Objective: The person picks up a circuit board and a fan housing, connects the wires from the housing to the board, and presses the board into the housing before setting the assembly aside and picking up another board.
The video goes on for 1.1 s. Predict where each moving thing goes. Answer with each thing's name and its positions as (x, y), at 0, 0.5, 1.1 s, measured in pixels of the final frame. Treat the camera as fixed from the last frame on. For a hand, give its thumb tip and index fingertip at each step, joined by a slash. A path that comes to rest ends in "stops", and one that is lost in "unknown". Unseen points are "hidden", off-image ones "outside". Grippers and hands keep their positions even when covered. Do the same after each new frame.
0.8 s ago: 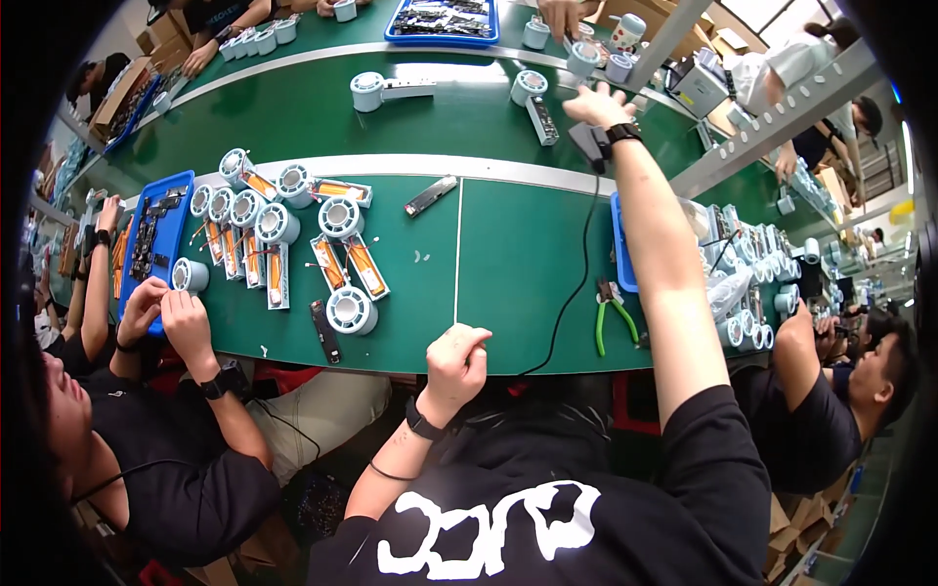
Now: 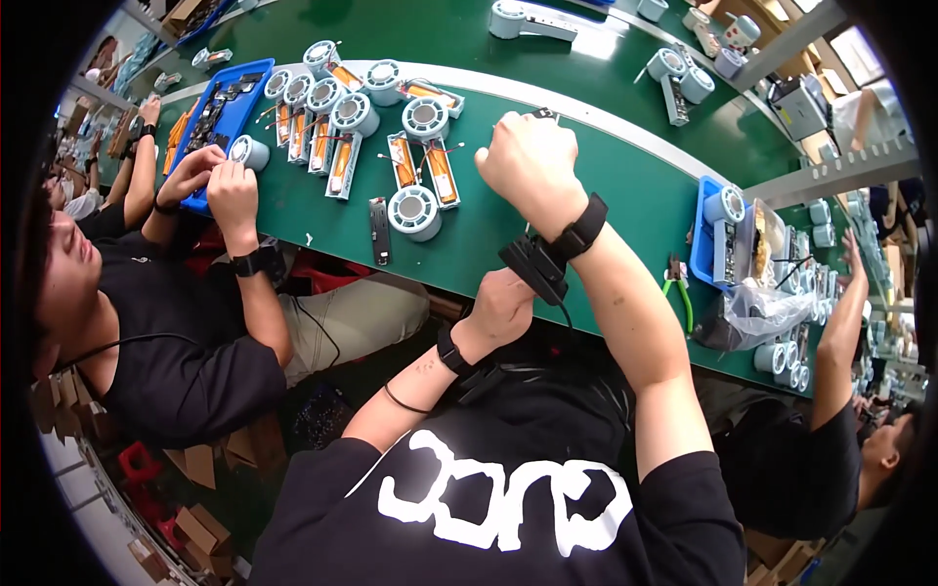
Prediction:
left hand: (529, 283)/(541, 288) (524, 315)/(518, 322) (240, 79)/(233, 84)
right hand: (490, 152)/(506, 144) (542, 97)/(544, 90) (583, 267)/(591, 241)

